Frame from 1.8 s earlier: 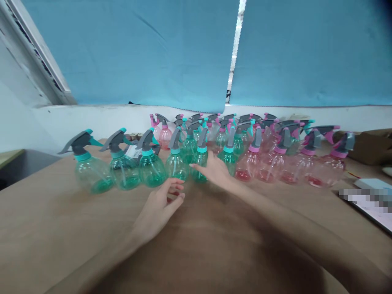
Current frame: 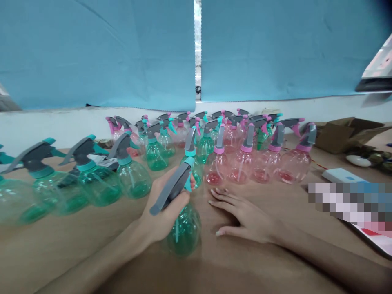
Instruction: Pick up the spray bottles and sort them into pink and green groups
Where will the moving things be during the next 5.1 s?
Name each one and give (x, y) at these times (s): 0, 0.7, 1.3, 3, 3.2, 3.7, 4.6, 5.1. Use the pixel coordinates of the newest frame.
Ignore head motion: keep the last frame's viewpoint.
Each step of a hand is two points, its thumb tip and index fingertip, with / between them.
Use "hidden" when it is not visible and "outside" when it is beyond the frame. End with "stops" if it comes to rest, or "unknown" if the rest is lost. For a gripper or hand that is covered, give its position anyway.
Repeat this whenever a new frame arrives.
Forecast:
left hand: (186, 190)/(189, 190) (193, 187)/(196, 176) (191, 185)/(195, 174) (188, 188)/(190, 186) (190, 186)/(193, 175) (191, 187)/(193, 181) (191, 186)/(194, 173) (190, 189)/(196, 175)
right hand: (221, 237)/(209, 200) (221, 229)/(210, 203) stops

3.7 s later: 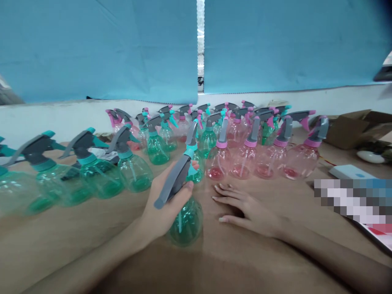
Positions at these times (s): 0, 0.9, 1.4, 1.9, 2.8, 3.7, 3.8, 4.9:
left hand: (191, 182)/(193, 176) (192, 181)/(195, 168) (190, 184)/(197, 170) (188, 190)/(187, 190) (191, 184)/(191, 182) (192, 183)/(194, 180) (192, 185)/(196, 178) (191, 197)/(197, 177)

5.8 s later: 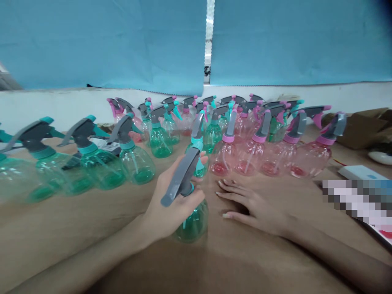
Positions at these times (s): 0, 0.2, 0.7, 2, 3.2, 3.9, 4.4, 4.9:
green spray bottle with gray trigger head: (190, 202) (190, 201) (190, 201) (190, 201) (188, 203) (151, 198) (161, 164) (163, 157)
left hand: (197, 189)/(205, 160) (200, 188)/(208, 165) (202, 189)/(209, 164) (200, 188)/(208, 169) (199, 185)/(203, 160) (167, 186)/(154, 145) (113, 232)/(120, 214) (130, 222)/(137, 211)

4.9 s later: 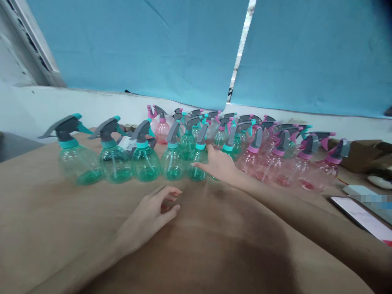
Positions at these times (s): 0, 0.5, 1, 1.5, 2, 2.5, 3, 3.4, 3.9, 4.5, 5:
green spray bottle with gray trigger head: (227, 152) (225, 155) (224, 154) (226, 160) (240, 186) (243, 192) (242, 186) stops
left hand: (178, 205)/(181, 197) (190, 196)/(191, 191) (211, 185)/(213, 183) (223, 172)/(219, 170) (264, 169)/(251, 151) (254, 171)/(256, 156) (251, 168)/(255, 163) (249, 171)/(252, 171) (249, 171)/(251, 167) stops
right hand: (194, 163)/(207, 152) (209, 165)/(215, 153) (222, 158)/(233, 145) (220, 164)/(231, 155) (230, 201)/(238, 179) (243, 227)/(242, 181) (253, 226)/(241, 189) (255, 224)/(241, 189) (254, 216)/(242, 190) unknown

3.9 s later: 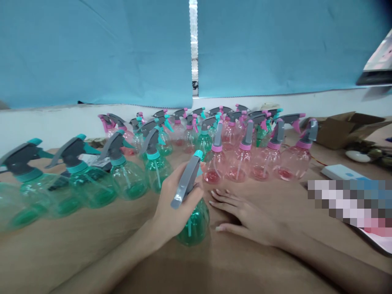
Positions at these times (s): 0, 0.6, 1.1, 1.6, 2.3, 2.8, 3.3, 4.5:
left hand: (199, 187)/(201, 181) (198, 186)/(200, 182) (200, 186)/(201, 181) (198, 189)/(198, 187) (198, 190)/(198, 190) (199, 188)/(200, 187) (202, 186)/(201, 184) (204, 184)/(209, 175)

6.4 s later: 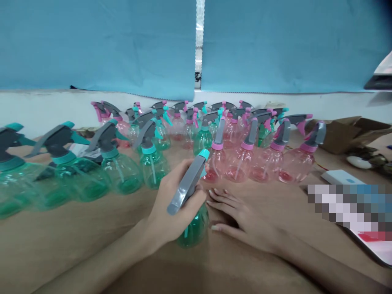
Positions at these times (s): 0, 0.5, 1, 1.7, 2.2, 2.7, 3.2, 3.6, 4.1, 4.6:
left hand: (198, 189)/(203, 180) (198, 189)/(195, 190) (197, 188)/(198, 185) (196, 189)/(198, 186) (196, 186)/(202, 180) (196, 187)/(200, 179) (197, 188)/(190, 191) (196, 190)/(191, 192) (196, 188)/(200, 181) (197, 187)/(203, 179)

